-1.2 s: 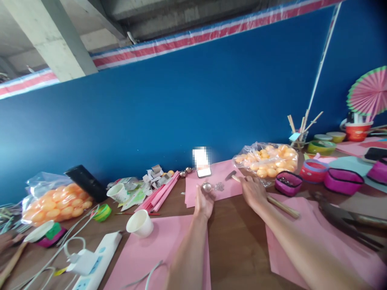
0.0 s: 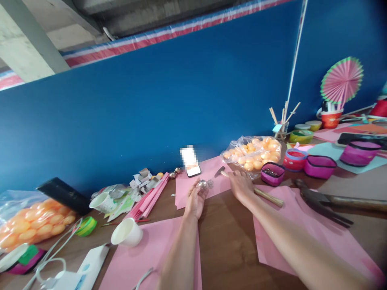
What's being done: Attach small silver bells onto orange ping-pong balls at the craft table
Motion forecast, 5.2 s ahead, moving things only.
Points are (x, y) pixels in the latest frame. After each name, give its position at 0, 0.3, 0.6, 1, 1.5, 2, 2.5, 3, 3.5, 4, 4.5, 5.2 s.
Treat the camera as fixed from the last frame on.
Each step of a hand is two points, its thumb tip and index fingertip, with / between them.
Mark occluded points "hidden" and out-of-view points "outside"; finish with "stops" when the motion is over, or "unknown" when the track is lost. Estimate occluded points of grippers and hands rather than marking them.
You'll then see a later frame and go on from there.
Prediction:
left hand: (200, 186)/(198, 179) (201, 187)/(199, 180) (202, 188)/(198, 180) (207, 189)/(203, 180) (209, 189)/(204, 180) (197, 184)/(197, 182) (192, 183)/(196, 182) (193, 183)/(197, 182) (194, 183)/(197, 182) (200, 184)/(199, 179) stops
right hand: (233, 178)/(228, 174) (233, 178)/(227, 172) (233, 178)/(226, 172) (233, 178)/(228, 174) (232, 177)/(227, 173) (226, 178)/(219, 172) (218, 185)/(213, 184) (218, 184)/(215, 183) (217, 186)/(218, 187) (219, 182)/(218, 185) (216, 180)/(215, 184) (213, 183)/(212, 184)

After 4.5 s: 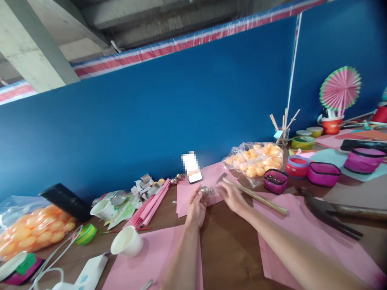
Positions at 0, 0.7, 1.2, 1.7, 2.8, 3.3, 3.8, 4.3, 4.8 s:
left hand: (202, 192)/(201, 185) (204, 193)/(202, 185) (206, 193)/(204, 186) (208, 195)/(204, 185) stops

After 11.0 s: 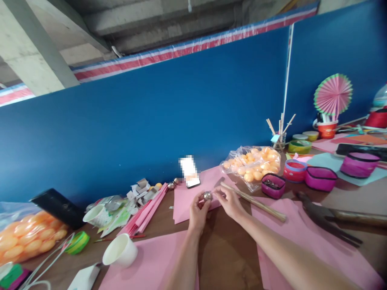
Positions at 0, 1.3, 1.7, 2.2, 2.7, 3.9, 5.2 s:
right hand: (216, 192)/(214, 194) (212, 197)/(210, 199) (212, 197)/(210, 198) (211, 198)/(210, 199) stops

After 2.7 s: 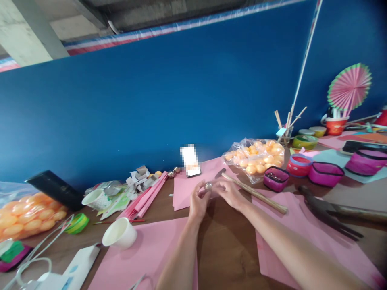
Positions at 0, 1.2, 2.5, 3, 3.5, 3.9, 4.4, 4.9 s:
left hand: (212, 191)/(206, 181) (212, 191)/(206, 180) (212, 193)/(210, 182) (212, 193)/(210, 183) (213, 194)/(211, 182) (212, 191)/(207, 179) (208, 188)/(208, 180) (205, 186)/(210, 182)
right hand: (214, 188)/(212, 190) (214, 188)/(212, 191) (213, 189)/(212, 191) (215, 190)/(213, 189) (215, 189)/(214, 188) (216, 185)/(214, 184) (213, 189)/(209, 183) (214, 186)/(210, 182)

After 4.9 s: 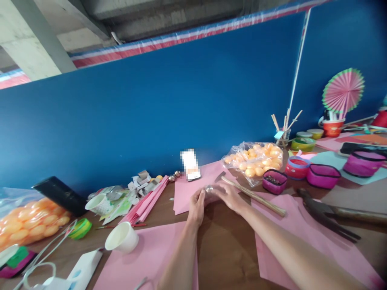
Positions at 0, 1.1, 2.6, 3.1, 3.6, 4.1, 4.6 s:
silver metal bell: (209, 190) (208, 191) (197, 189) stops
small hammer with light wooden handle: (250, 193) (250, 193) (236, 194) stops
left hand: (205, 190)/(210, 185) (205, 190)/(206, 189) (194, 188)/(193, 183) (194, 188)/(193, 184) (193, 188)/(193, 184) (195, 188)/(191, 182) (194, 188)/(191, 181)

